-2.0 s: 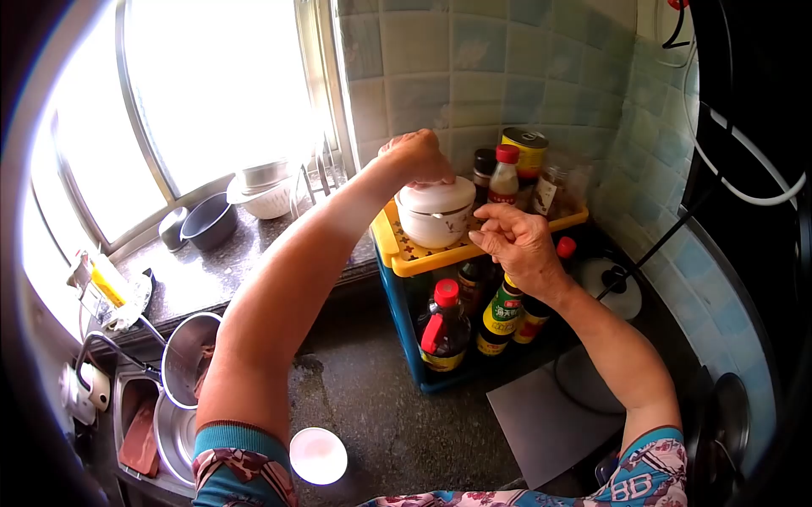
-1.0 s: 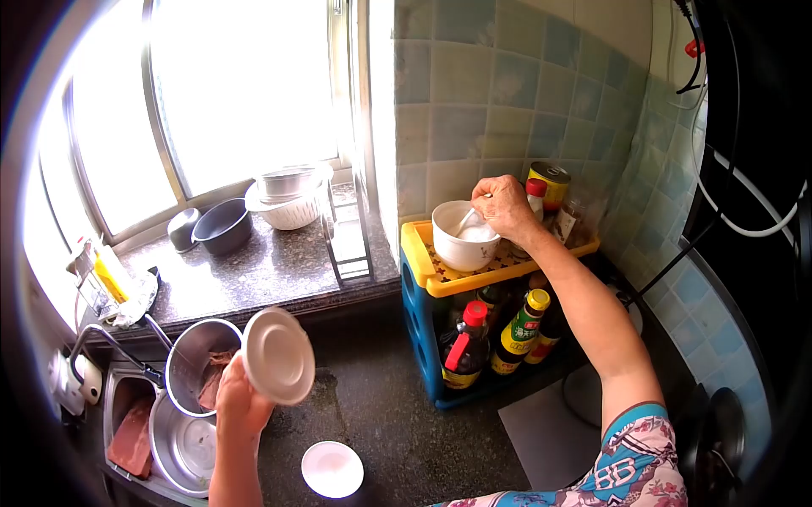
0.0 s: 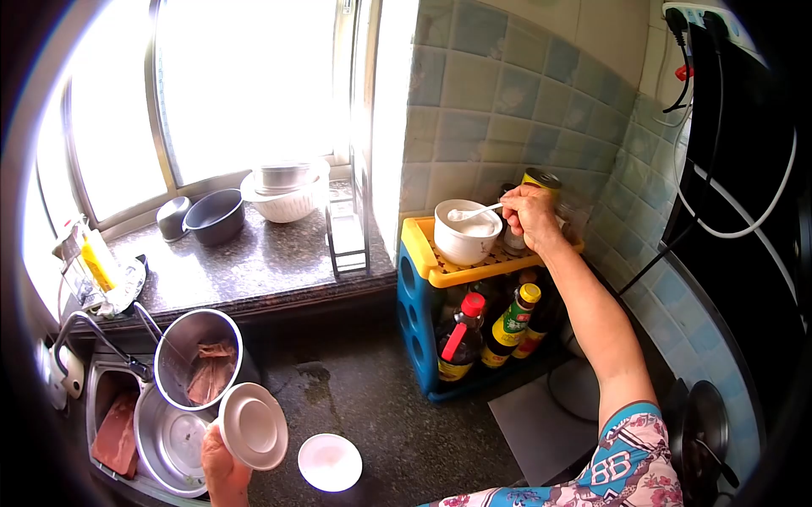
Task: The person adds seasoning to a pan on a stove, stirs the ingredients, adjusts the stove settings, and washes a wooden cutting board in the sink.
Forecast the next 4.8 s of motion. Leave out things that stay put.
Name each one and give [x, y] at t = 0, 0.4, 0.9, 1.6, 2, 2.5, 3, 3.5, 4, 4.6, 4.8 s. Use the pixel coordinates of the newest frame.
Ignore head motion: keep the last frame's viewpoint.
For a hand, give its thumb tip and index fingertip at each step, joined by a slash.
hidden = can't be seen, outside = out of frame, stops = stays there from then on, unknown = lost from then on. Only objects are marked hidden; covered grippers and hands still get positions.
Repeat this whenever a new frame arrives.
white ceramic jar lid: [252, 426] [265, 423] [401, 377] [551, 429] [397, 433] [306, 429] [317, 431] [342, 429] [411, 409] [478, 422] [483, 423]
small white spoon: [476, 212] [486, 209] [527, 282] [635, 400] [521, 218] [483, 210] [479, 218] [515, 235] [673, 383] [676, 427] [678, 431]
left hand: [231, 422]/[237, 409] [246, 422]/[253, 408] [372, 361]/[398, 353] [533, 417]/[558, 412] [362, 417]/[392, 405] [276, 419]/[295, 409] [285, 418]/[306, 409] [310, 416]/[334, 410] [381, 390]/[398, 388] [459, 401]/[472, 401] [461, 404]/[474, 404]
right hand: [503, 197]/[506, 201] [519, 199]/[520, 202] [580, 270]/[576, 271] [682, 395]/[678, 396] [558, 218]/[558, 220] [514, 204]/[514, 206] [512, 209]/[513, 211] [557, 227]/[555, 228] [695, 388]/[694, 387] [690, 433]/[689, 434] unknown

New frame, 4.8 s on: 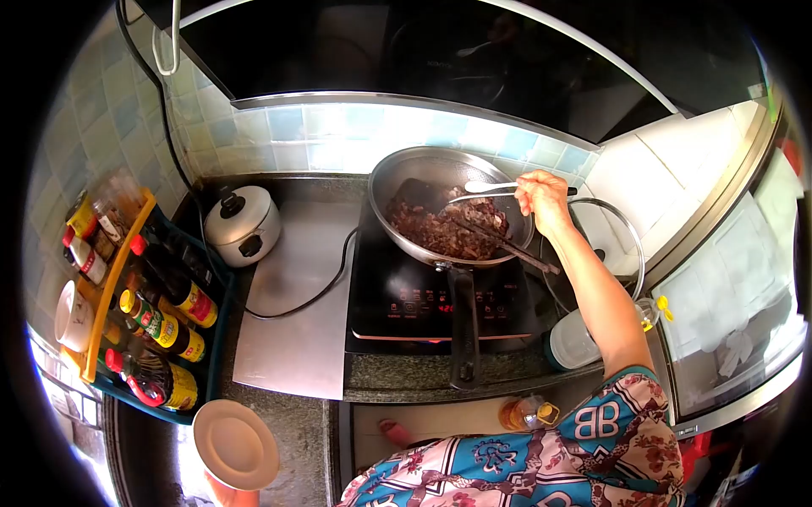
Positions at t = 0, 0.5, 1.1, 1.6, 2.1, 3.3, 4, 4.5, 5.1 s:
white ceramic jar lid: [236, 444] [238, 445] [240, 494] hidden hidden [57, 311] stops
small white spoon: [492, 192] [513, 192] [201, 139] [56, 316] hidden hidden hidden hidden hidden
steel frying pan with black handle: [450, 208] [450, 208] [450, 208] [450, 208] [450, 208] [450, 208] [450, 208] [536, 191] [535, 188]
pair of brown chopsticks: [504, 245] [504, 245] hidden hidden hidden hidden [544, 237] [546, 195] [574, 186]
left hand: [201, 450]/[212, 432] [202, 450]/[215, 430] [205, 506]/[211, 488] unknown

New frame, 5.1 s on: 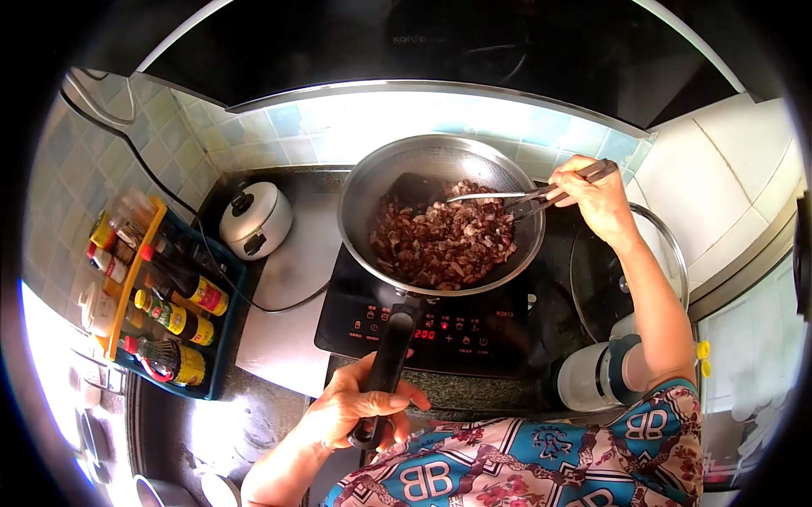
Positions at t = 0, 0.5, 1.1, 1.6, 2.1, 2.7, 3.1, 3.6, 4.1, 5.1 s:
steel frying pan with black handle: [440, 214] [438, 214] [440, 214] [439, 215] [439, 216] [436, 217] [430, 217] [429, 217] [420, 222] [410, 248]
pair of brown chopsticks: [558, 193] [461, 193] [544, 199] [538, 205] [516, 220] [520, 220] [468, 216] [494, 228] [490, 264] hidden
right hand: [552, 174]/[550, 179] [451, 178]/[443, 183] [537, 177]/[533, 186] [539, 182]/[532, 187] [513, 204]/[505, 207] [522, 210]/[515, 213] [447, 210]/[444, 213] [481, 233]/[484, 233] [485, 283]/[486, 265] outside

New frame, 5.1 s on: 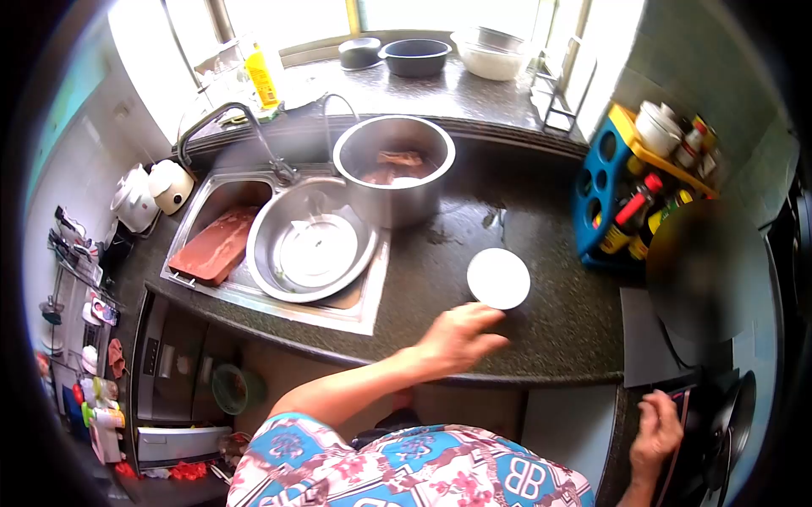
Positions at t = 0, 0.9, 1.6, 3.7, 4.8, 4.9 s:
left hand: [501, 343]/[501, 313] [330, 265]/[324, 244] [290, 258]/[290, 250] [297, 217]/[292, 202] [348, 153]/[341, 152] [347, 157]/[339, 157]
right hand: [652, 406]/[656, 395] [446, 282]/[447, 273] [340, 254]/[342, 254] [318, 259]/[312, 248] [433, 185]/[436, 177] [437, 190]/[441, 179]

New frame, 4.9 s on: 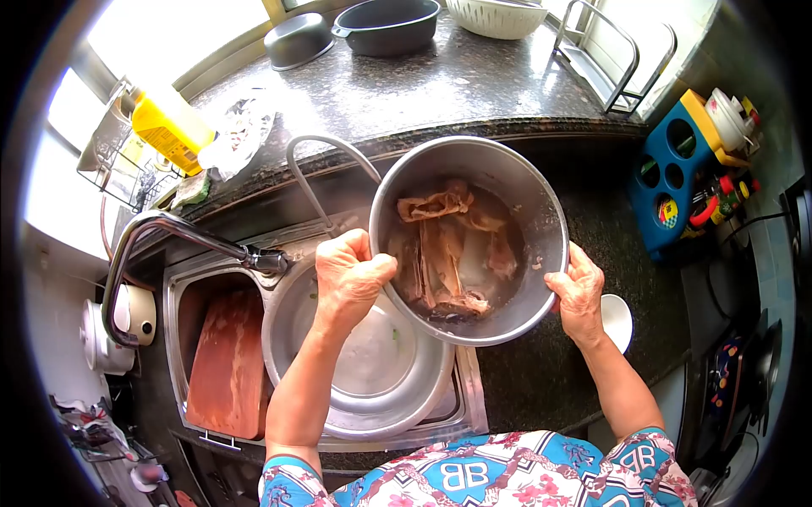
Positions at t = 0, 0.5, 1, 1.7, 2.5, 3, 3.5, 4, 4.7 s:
deep steel pot with bones: [469, 241] [445, 233] [435, 239] [436, 236] [387, 269] [414, 272] [436, 242] [449, 230] [450, 227]
left hand: [385, 256]/[374, 263] [371, 263]/[361, 272] [379, 288]/[370, 302] [354, 246]/[341, 247] [294, 283]/[282, 301] [319, 291]/[305, 303] [354, 269]/[342, 279] [366, 238]/[352, 250] [333, 266]/[300, 240]
right hand: [549, 271]/[545, 248] [537, 243]/[525, 223] [520, 212]/[514, 199] [522, 256]/[515, 239] [490, 256]/[473, 248] [521, 259]/[505, 250] [532, 243]/[520, 228] [539, 242]/[531, 226] [504, 333]/[501, 333]

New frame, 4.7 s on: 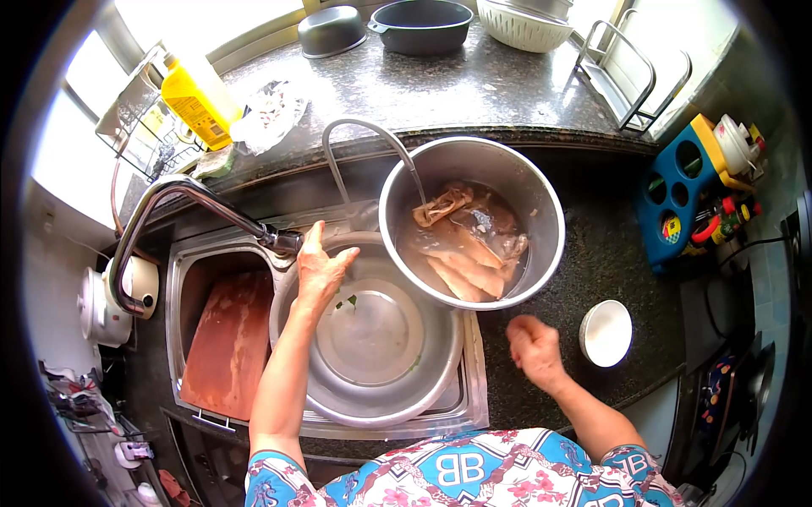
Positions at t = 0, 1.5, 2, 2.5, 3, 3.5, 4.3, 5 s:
left hand: [352, 251]/[321, 223] [352, 275]/[330, 247] [371, 347]/[367, 315] [372, 362]/[363, 337] [350, 369]/[338, 340] [347, 382]/[339, 362] [336, 254]/[319, 223] [366, 174]/[376, 116]
right hand: [514, 326]/[511, 328] [474, 378]/[477, 365] [490, 386]/[492, 370] [504, 394]/[506, 368] [485, 414]/[479, 407] [456, 415]/[458, 411] [380, 353]/[386, 301] [353, 264]/[383, 221]

